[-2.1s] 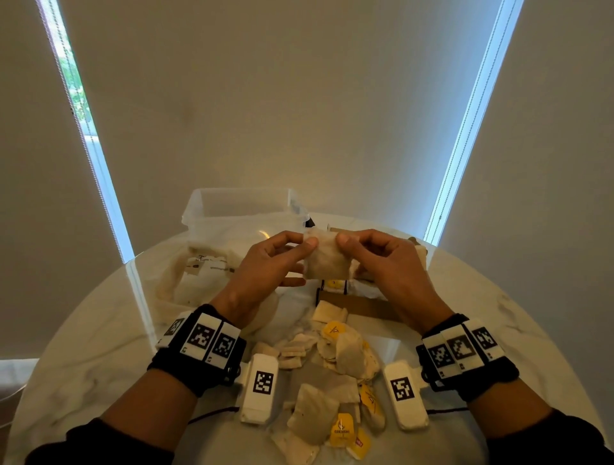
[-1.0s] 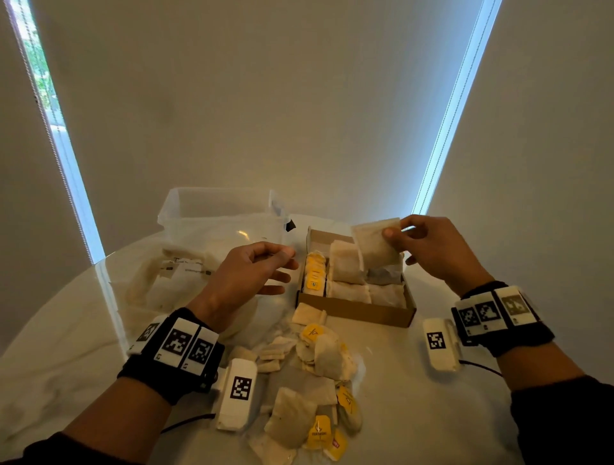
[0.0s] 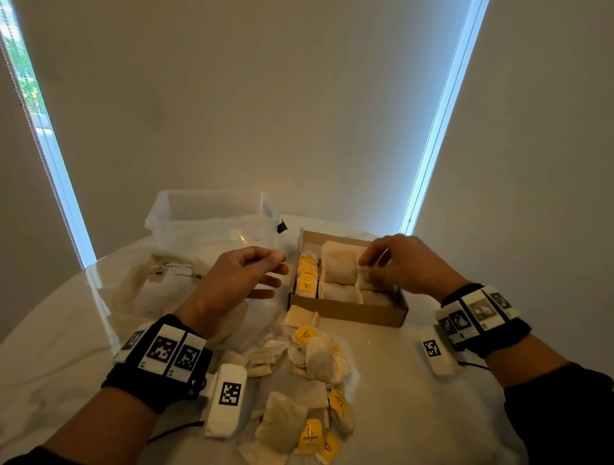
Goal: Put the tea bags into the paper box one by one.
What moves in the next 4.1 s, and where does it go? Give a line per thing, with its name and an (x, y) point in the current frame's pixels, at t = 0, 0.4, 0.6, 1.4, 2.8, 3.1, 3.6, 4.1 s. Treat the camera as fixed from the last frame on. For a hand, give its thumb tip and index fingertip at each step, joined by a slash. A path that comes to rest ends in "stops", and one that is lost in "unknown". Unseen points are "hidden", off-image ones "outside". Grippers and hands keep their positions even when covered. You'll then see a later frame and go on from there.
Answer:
large plain tea bag: (307, 392) (307, 392) (307, 392) (307, 392) (307, 392) (307, 392) (307, 339) (308, 292)
left hand: (279, 252)/(285, 258) (279, 253)/(286, 259) (278, 253)/(286, 260) (279, 253)/(286, 260) (278, 255)/(286, 262) (280, 253)/(286, 261) (301, 267)/(296, 271) (313, 264)/(313, 261)
right hand: (366, 272)/(364, 263) (338, 276)/(339, 268) (334, 278)/(331, 268) (337, 268)/(335, 262) (366, 272)/(370, 268) (346, 264)/(341, 265) (307, 421)/(286, 390) (313, 261)/(307, 259)

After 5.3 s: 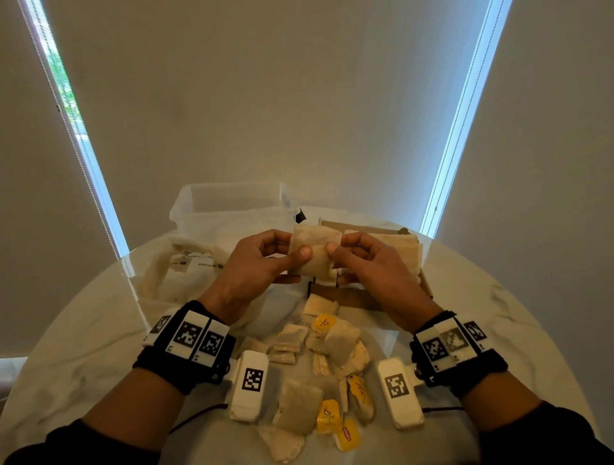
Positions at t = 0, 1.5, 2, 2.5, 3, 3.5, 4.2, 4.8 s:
large plain tea bag: (315, 251) (353, 264) (355, 263) stops
clump of large and tagged tea bags: (298, 409) (298, 409) (298, 409) (298, 408) (285, 354) (208, 292) hidden hidden
thin white plastic bag: (184, 278) (184, 278) (184, 278) (184, 278) (184, 278) (184, 278) (206, 279) (204, 289)
left hand: (308, 251)/(303, 245) (304, 247)/(307, 249) (308, 239)/(306, 242) (310, 373)/(304, 331) (298, 343)/(310, 324) (238, 260)/(240, 261) (187, 299)/(200, 263) (218, 299)/(238, 293)
right hand: (332, 246)/(333, 242) (356, 271)/(354, 260) (321, 302)/(317, 294) (346, 347)/(326, 322) (355, 361)/(335, 337) (318, 297)/(315, 287) (243, 272)/(259, 279) (219, 299)/(221, 277)

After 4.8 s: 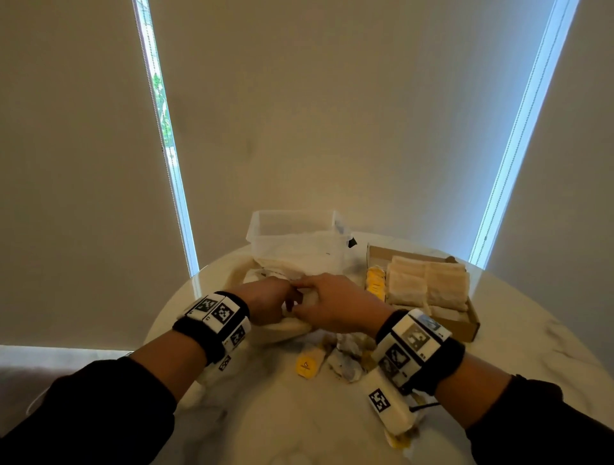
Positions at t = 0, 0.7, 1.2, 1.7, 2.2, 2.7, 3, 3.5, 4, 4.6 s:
thin white plastic bag: (276, 299) (251, 290) stops
small crumpled clump of tea bags: hidden (292, 263) (328, 302) (357, 320) (351, 332) hidden hidden hidden hidden hidden
tea bag with yellow tag: hidden hidden (372, 362) (385, 342) (377, 309) (370, 279) (372, 284) (369, 282) (376, 274) (385, 276)
left hand: (283, 309)/(298, 306) (304, 265)/(313, 257) (338, 308)/(347, 302) (364, 319)/(371, 316) (349, 294)/(356, 291) (362, 270)/(366, 284) (362, 278)/(365, 280) (359, 275)/(362, 279) (361, 263)/(369, 265) (364, 280)/(367, 281)
right hand: (290, 309)/(289, 290) (365, 264)/(362, 266) (390, 365)/(375, 341) (398, 334)/(391, 320) (365, 343)/(357, 320) (375, 288)/(377, 278) (377, 279)/(374, 262) (376, 280)/(375, 273) (391, 267)/(385, 266) (391, 270)/(393, 271)

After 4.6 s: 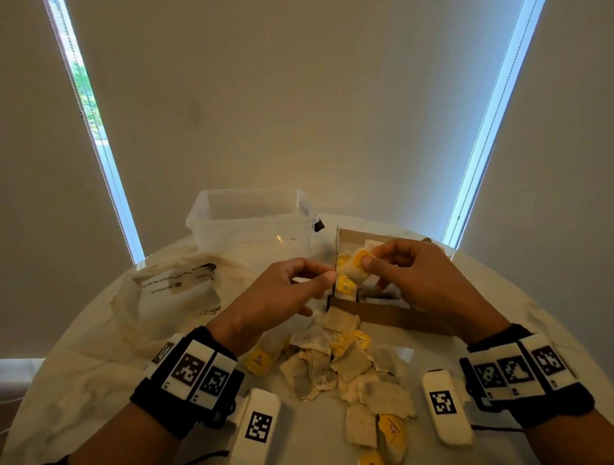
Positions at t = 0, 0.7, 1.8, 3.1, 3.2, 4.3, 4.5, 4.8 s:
tea bag with yellow tag: (357, 265) (342, 279) (339, 280) (354, 285) (354, 285) hidden hidden hidden
tea bag with yellow tag: hidden hidden hidden (321, 297) (327, 271) (333, 283) stops
tea bag with yellow tag: hidden hidden hidden (352, 324) (356, 327) (358, 270) (358, 267) (357, 265)
left hand: (332, 272)/(336, 272) (345, 293)/(344, 292) (340, 297)/(344, 292) (323, 302)/(320, 300) (331, 273)/(328, 276) (340, 276)/(349, 263) stops
right hand: (364, 258)/(366, 258) (337, 282)/(344, 284) (345, 295)/(347, 285) (347, 330)/(343, 319) (351, 327)/(347, 319) (371, 260)/(359, 259) (372, 258)/(360, 255) (363, 258)/(358, 246)

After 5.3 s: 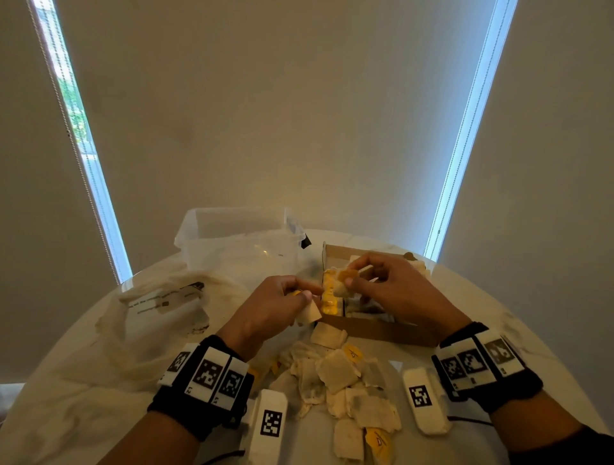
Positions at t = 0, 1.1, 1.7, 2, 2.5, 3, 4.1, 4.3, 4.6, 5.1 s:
tea bag with yellow tag: (307, 310) (307, 324) (308, 324) (307, 322) (313, 287) (326, 283) (407, 269) (398, 277) (362, 320) (346, 371)
tea bag with yellow tag: (344, 281) (329, 303) (329, 302) (330, 304) stops
left hand: (307, 290)/(321, 289) (311, 302)/(323, 299) (310, 304)/(320, 300) (312, 300)/(319, 297) (301, 263)/(300, 251) (315, 277)/(316, 264) (317, 278)/(325, 274) (320, 279)/(328, 276) (331, 274)/(335, 273) (199, 300)/(198, 307)
right hand: (346, 278)/(347, 272) (337, 314)/(331, 296) (337, 302)/(334, 290) (331, 299)/(325, 302) (323, 288)/(322, 283) (333, 273)/(332, 266) (413, 263)/(416, 263) (402, 270)/(401, 266) (369, 307)/(363, 303) (341, 351)/(330, 351)

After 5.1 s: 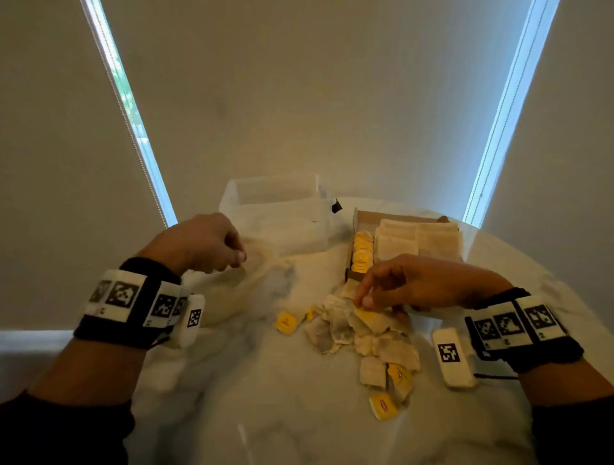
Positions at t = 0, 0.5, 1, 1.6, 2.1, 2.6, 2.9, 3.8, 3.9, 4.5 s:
thin white plastic bag: (232, 284) (264, 270) (267, 271) (246, 269) stops
tea bag with yellow tag: (372, 317) (340, 315) (340, 315) (351, 313) (361, 224) (348, 241) (369, 226) (444, 246) (444, 249) (447, 258)
handful of tea bags: hidden (334, 330) (334, 330) (360, 326) (366, 254) (351, 265) (358, 259) (352, 257) stops
left hand: (243, 256)/(243, 262) (296, 301)/(306, 259) (288, 295)/(261, 263) (341, 279)/(337, 282) (333, 202)/(385, 239) (345, 224)/(375, 236) (348, 219)/(380, 243) (361, 240)/(370, 251) (361, 241)/(370, 254) (352, 226)/(366, 246)
right hand: (367, 299)/(358, 300) (305, 268)/(329, 254) (315, 265)/(327, 251) (349, 318)/(333, 302) (365, 237)/(358, 224) (351, 241)/(350, 234) (376, 226)/(375, 229) (453, 233)/(452, 233) (454, 236)/(451, 237) (439, 226)/(437, 224)

